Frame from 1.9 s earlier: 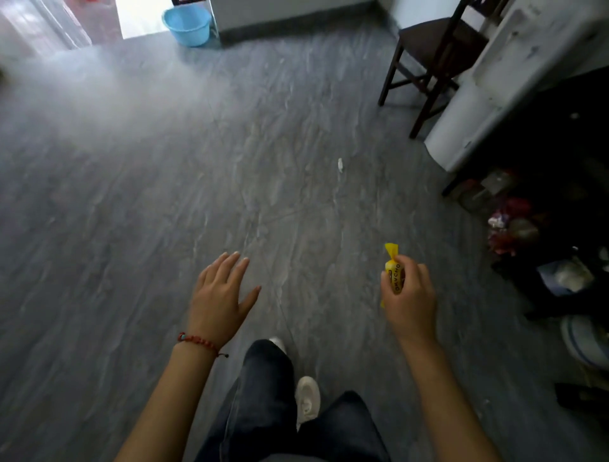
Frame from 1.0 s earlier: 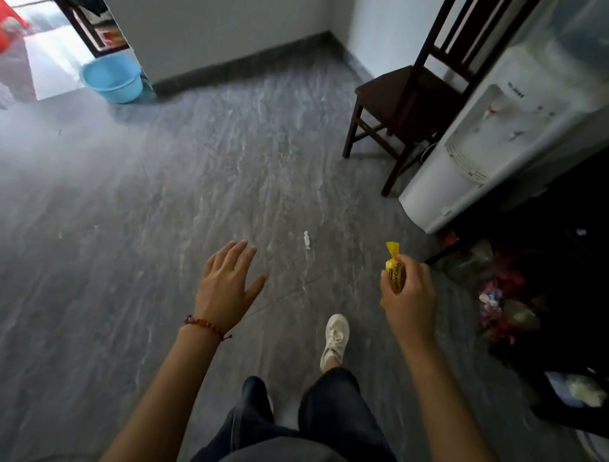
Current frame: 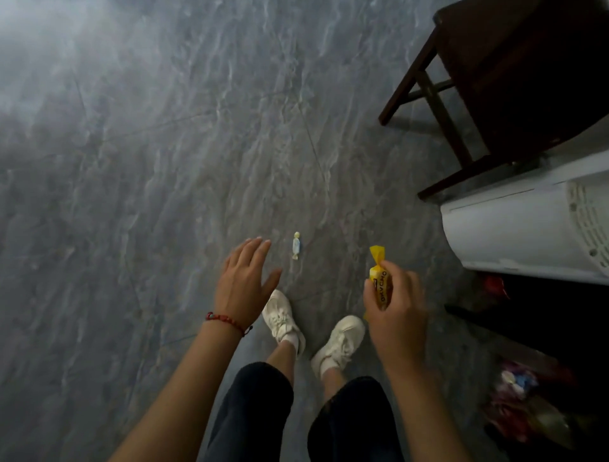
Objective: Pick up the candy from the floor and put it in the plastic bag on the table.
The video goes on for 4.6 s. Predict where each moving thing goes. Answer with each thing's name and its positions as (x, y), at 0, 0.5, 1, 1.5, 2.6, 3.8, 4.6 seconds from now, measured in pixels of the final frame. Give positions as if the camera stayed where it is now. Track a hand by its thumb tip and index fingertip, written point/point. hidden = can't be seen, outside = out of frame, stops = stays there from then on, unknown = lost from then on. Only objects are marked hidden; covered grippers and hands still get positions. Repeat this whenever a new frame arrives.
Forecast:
yellow wrapped candy: (380, 283) (350, 264) (345, 255) (344, 250) (321, 202) outside hidden
light blue wrapped candy: (296, 246) (296, 246) (297, 244) (300, 242) (124, 244) outside outside
left hand: (280, 267)/(266, 249) (297, 255)/(287, 248) (299, 251)/(294, 245) (303, 249)/(299, 241) (147, 266)/(109, 236) outside outside
right hand: (367, 280)/(378, 263) (343, 259)/(349, 253) (341, 252)/(345, 247) (340, 247)/(343, 242) (301, 204)/(308, 169) outside unknown

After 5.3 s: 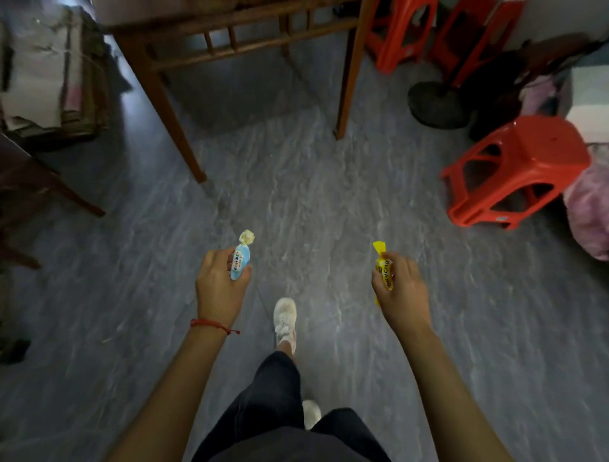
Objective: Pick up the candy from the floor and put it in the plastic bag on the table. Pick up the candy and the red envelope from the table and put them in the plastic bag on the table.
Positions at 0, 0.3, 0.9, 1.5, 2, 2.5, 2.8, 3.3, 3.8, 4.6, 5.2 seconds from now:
yellow wrapped candy: (383, 271) (359, 174) (338, 48) outside outside outside outside outside outside stops
light blue wrapped candy: (240, 258) (233, 154) (237, 47) outside outside outside outside outside hidden hidden hidden
left hand: (248, 268)/(241, 253) (241, 155)/(233, 141) (245, 40)/(237, 31) outside outside outside outside outside outside outside outside
right hand: (375, 272)/(384, 256) (349, 166)/(356, 153) (330, 30)/(333, 21) outside outside outside outside outside outside outside outside

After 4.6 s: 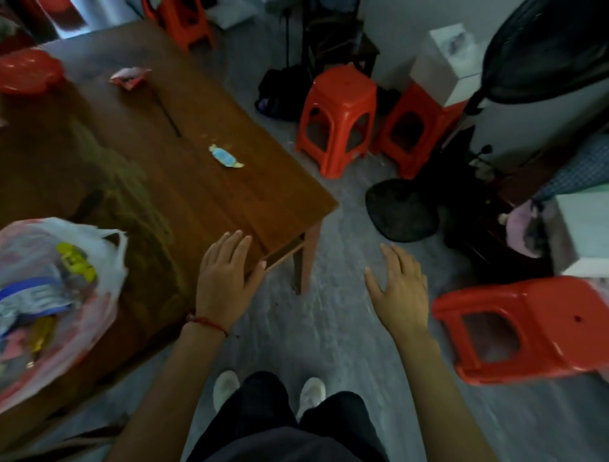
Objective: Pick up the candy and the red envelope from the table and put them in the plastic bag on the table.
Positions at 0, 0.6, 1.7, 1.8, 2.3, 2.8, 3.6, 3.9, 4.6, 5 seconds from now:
light blue wrapped candy: (225, 156) (225, 156) (221, 155) (220, 155) (226, 152) (310, 126) (384, 87) (365, 62) (287, 8) (222, 7)
left hand: (263, 259)/(247, 244) (277, 191)/(257, 188) (198, 197)/(182, 216) (199, 202)/(180, 216) (197, 191)/(181, 208) (242, 159)/(224, 162) (324, 104)/(304, 108) (309, 76)/(291, 81) (245, 31)/(228, 42) (213, 38)/(200, 55)
right hand: (366, 268)/(383, 251) (364, 189)/(374, 174) (218, 162)/(220, 147) (219, 162)/(220, 149) (225, 156)/(224, 145) (304, 131)/(308, 118) (381, 88)/(382, 83) (364, 61)/(365, 58) (286, 11)/(285, 4) (225, 10)/(219, 5)

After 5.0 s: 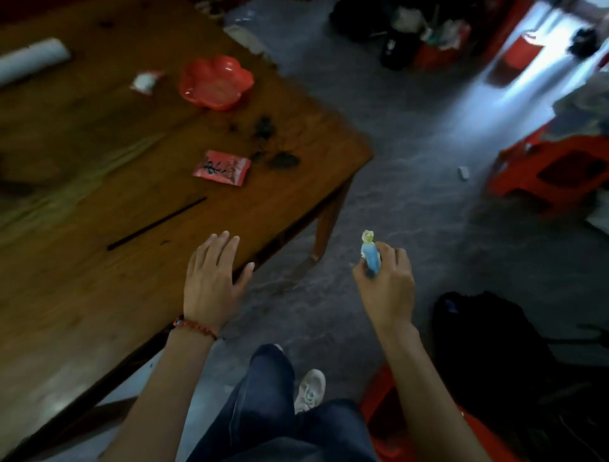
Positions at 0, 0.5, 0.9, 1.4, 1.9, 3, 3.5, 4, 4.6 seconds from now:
light blue wrapped candy: (370, 255) (318, 165) (306, 142) (298, 137) (292, 139) (197, 197) (108, 376) outside outside
red envelope packet: (223, 168) (223, 168) (231, 170) (233, 174) (234, 176) (174, 295) outside outside outside
left hand: (250, 262)/(233, 246) (228, 179)/(209, 174) (235, 162)/(210, 146) (242, 166)/(206, 152) (245, 167)/(212, 155) (178, 277)/(125, 301) outside outside outside
right hand: (362, 262)/(372, 250) (310, 172)/(319, 156) (300, 149)/(307, 135) (292, 145)/(297, 130) (288, 147)/(293, 131) (199, 206)/(185, 191) (124, 381)/(93, 380) outside outside

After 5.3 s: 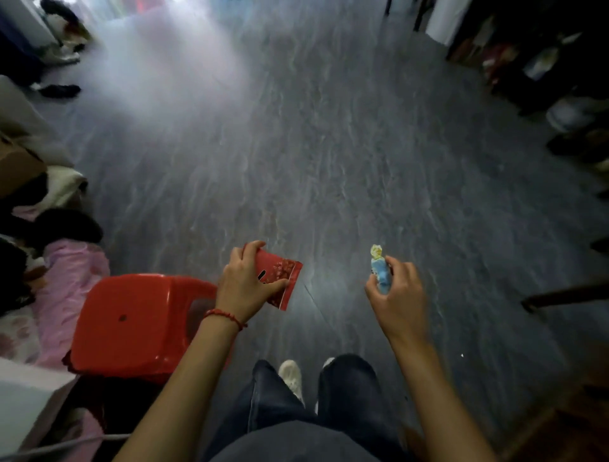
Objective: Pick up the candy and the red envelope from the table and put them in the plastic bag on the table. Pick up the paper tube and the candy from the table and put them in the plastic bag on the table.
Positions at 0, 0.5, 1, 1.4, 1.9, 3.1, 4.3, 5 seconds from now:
light blue wrapped candy: (381, 271) (558, 261) outside outside outside outside outside hidden
red envelope packet: (276, 277) (452, 214) (564, 165) outside outside outside outside hidden
left hand: (288, 281)/(263, 241) (461, 223)/(454, 184) (567, 175)/(573, 142) outside outside outside outside outside
right hand: (370, 277)/(381, 260) (526, 271)/(549, 264) outside outside outside outside outside outside

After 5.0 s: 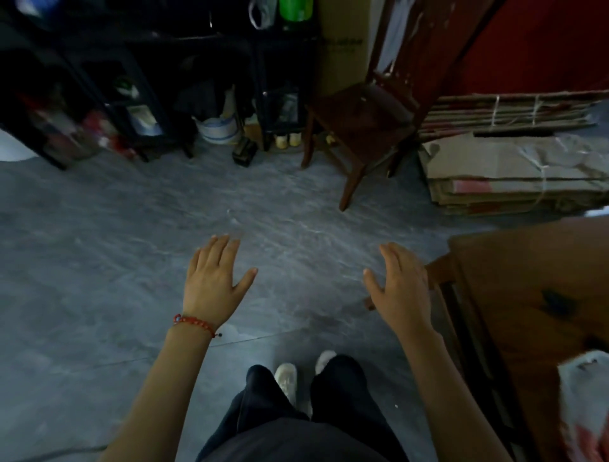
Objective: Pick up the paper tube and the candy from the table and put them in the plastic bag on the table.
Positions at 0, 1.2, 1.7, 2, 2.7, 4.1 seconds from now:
left hand: (258, 260)/(235, 251) (393, 71)/(390, 68) (482, 93)/(483, 92) (552, 96)/(545, 96) outside outside
right hand: (367, 270)/(383, 251) (447, 113)/(466, 122) (521, 148)/(546, 156) (597, 149)/outside outside outside

